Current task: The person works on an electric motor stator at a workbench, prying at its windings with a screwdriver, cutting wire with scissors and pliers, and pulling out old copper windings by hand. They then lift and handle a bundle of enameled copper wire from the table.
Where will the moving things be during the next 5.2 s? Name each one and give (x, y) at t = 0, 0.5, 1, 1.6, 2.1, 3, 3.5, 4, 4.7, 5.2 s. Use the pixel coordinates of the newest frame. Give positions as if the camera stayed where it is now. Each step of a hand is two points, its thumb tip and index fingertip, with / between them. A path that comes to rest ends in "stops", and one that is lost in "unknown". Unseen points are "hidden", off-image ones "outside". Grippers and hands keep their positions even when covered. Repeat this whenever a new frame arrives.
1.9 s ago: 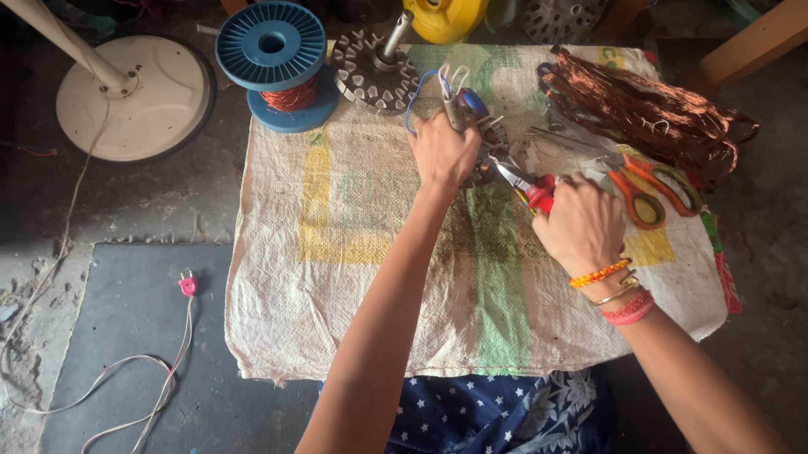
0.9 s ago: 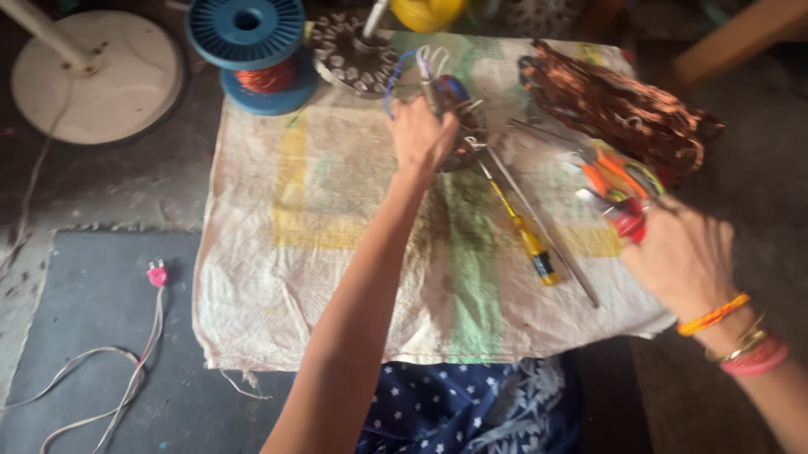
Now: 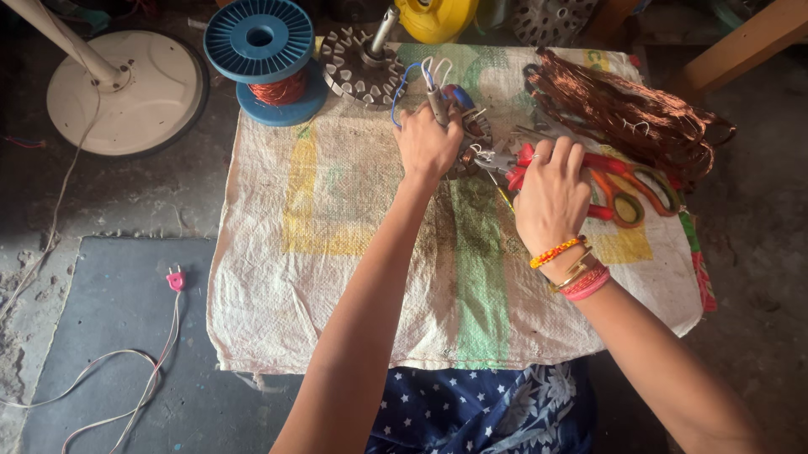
red-handled pliers: (535, 172) (526, 182) (526, 197) (540, 178) (548, 168) (523, 185) (531, 189) (581, 192) (575, 139) (559, 155)
left hand: (454, 107)/(442, 116) (456, 108)/(443, 115) (454, 115)/(449, 129) (458, 116)/(453, 120) (458, 115)/(451, 121) (459, 115)/(452, 117) (460, 124)/(452, 125) (452, 105)/(442, 115) (457, 110)/(450, 122) (448, 101)/(443, 115)
right hand: (529, 189)/(546, 159) (519, 193)/(539, 174) (532, 211)/(544, 221) (541, 193)/(556, 170) (544, 190)/(560, 153) (526, 205)/(545, 177) (530, 207)/(543, 160) (579, 203)/(585, 172) (578, 155)/(583, 127) (560, 177)/(564, 135)

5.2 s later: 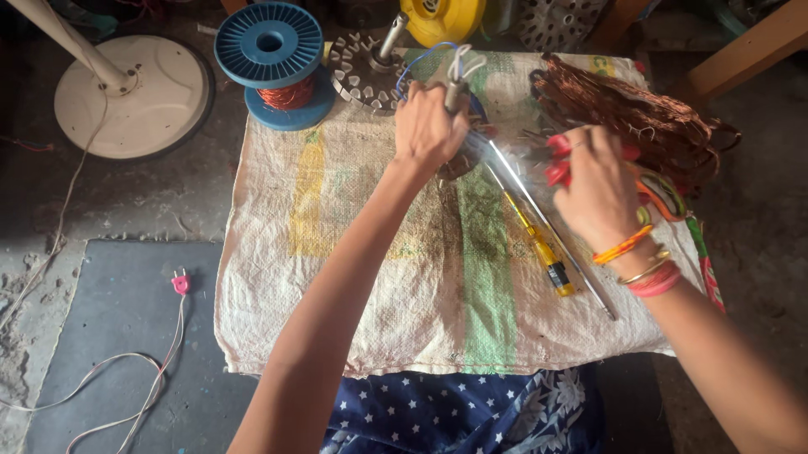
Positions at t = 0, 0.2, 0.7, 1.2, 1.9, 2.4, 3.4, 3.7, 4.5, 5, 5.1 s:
motor stator with shaft, copper windings and blue and white leads: (452, 139) (441, 147) (438, 146) (439, 145) (443, 151) stops
red-handled pliers: (564, 160) (534, 173) (526, 169) (520, 166) (508, 167) (501, 175) (568, 183) (582, 197) stops
left hand: (453, 105)/(447, 120) (444, 114)/(438, 116) (436, 122)/(433, 122) (436, 119)/(432, 125) (440, 120)/(445, 124) (452, 124)/(459, 131) (428, 136)/(410, 103) (449, 216)/(443, 138) (449, 198)/(444, 150) stops
right hand: (565, 182)/(569, 140) (534, 194)/(540, 154) (522, 191)/(535, 155) (529, 161)/(537, 151) (510, 174)/(507, 154) (496, 180)/(507, 170) (544, 176)/(548, 141) (467, 181)/(457, 171) (474, 175)/(476, 146) (464, 178)/(456, 158) (461, 176)/(457, 166)

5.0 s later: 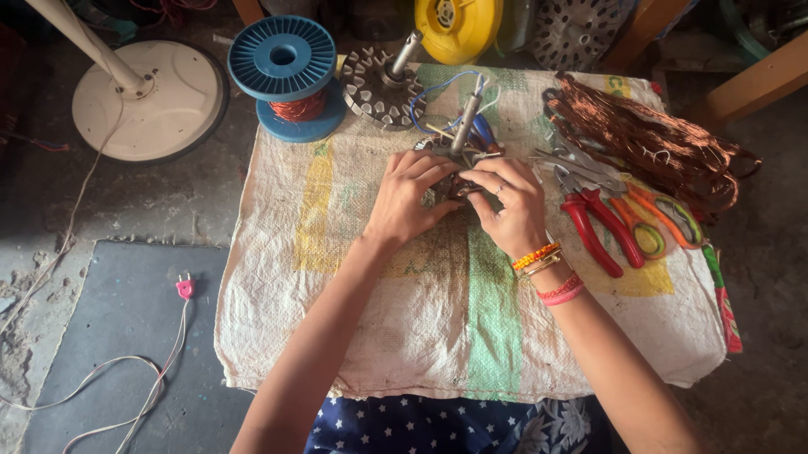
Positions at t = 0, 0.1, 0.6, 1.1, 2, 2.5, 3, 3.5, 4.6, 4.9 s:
left hand: (454, 210)/(454, 165) (456, 207)/(457, 166) (450, 205)/(454, 165) (430, 191)/(454, 161) (432, 192)/(447, 163) (424, 192)/(446, 161) (423, 195)/(441, 165) (425, 197)/(441, 166) (422, 194)/(443, 165) (422, 191)/(444, 162)
right hand: (473, 193)/(465, 174) (470, 192)/(466, 181) (466, 195)/(461, 192) (461, 202)/(458, 197) (498, 182)/(498, 175) (458, 204)/(478, 180) (484, 205)/(496, 180) (488, 187)/(485, 171) (475, 221)/(470, 223) (466, 209)/(478, 198)

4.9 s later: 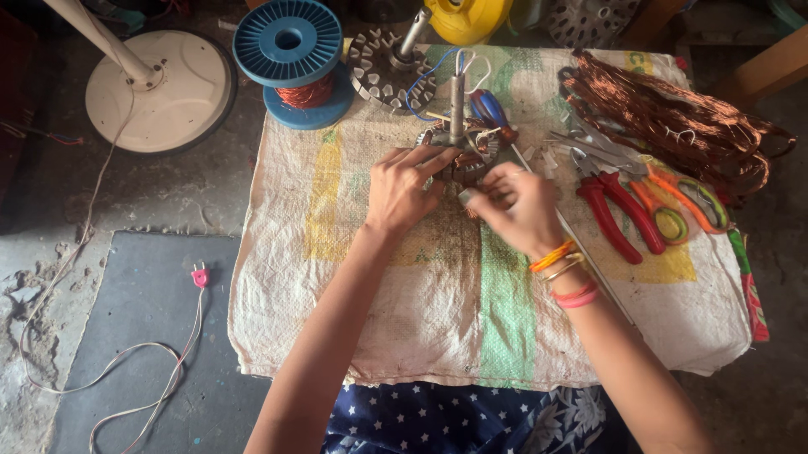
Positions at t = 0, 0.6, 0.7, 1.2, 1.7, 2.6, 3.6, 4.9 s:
left hand: (433, 178)/(455, 148) (437, 184)/(457, 145) (420, 184)/(433, 148) (460, 183)/(466, 176) (460, 180)/(464, 176) (457, 179)/(459, 177) (454, 180)/(461, 170) (441, 179)/(465, 141)
right hand: (477, 195)/(490, 184) (489, 187)/(500, 179) (490, 185)/(503, 176) (477, 180)/(493, 176) (474, 176)/(488, 171) (469, 178)/(481, 169) (499, 176)/(510, 163) (483, 171)/(487, 147)

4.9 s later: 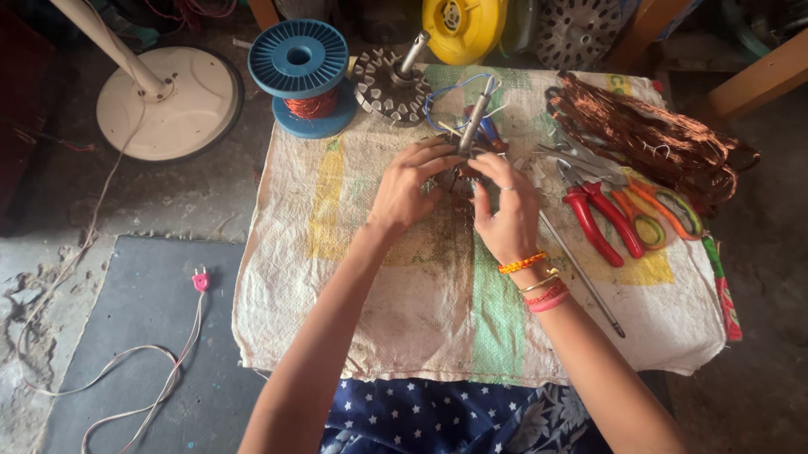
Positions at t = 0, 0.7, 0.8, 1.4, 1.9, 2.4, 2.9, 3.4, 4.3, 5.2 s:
left hand: (437, 190)/(460, 154) (446, 197)/(463, 162) (444, 199)/(461, 162) (452, 196)/(464, 159) (463, 187)/(466, 154) (466, 173)/(453, 141) (464, 172)/(449, 140) (451, 184)/(450, 137) (467, 179)/(464, 142) (443, 189)/(462, 138)
right hand: (477, 182)/(481, 160) (481, 204)/(505, 184) (482, 207)/(496, 199) (476, 215)/(486, 204) (489, 207)/(513, 212) (486, 198)/(496, 197) (508, 168)/(528, 157) (433, 188)/(440, 175) (484, 160)/(495, 139) (480, 160)/(492, 152)

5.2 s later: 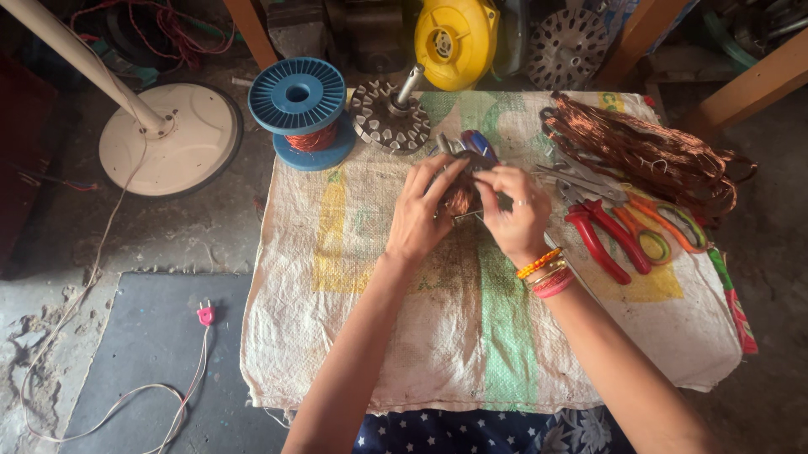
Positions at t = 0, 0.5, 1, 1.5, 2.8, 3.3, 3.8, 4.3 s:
motor stator with shaft, copper windings and blue and white leads: (460, 185) (462, 185) (466, 184) (465, 184) (466, 189) (464, 187) (477, 203) (465, 195)
left hand: (444, 209)/(461, 160) (438, 205)/(466, 162) (446, 204)/(472, 164) (450, 193)/(467, 161) (483, 205)/(463, 174) (470, 186)/(417, 138) (495, 209)/(491, 172) (459, 202)/(474, 163)
right hand: (479, 180)/(490, 173) (482, 179)/(494, 169) (476, 184)/(494, 185) (497, 171)/(506, 154) (489, 151)/(485, 125) (493, 163)/(503, 123) (501, 180)/(493, 125) (489, 207)/(497, 190)

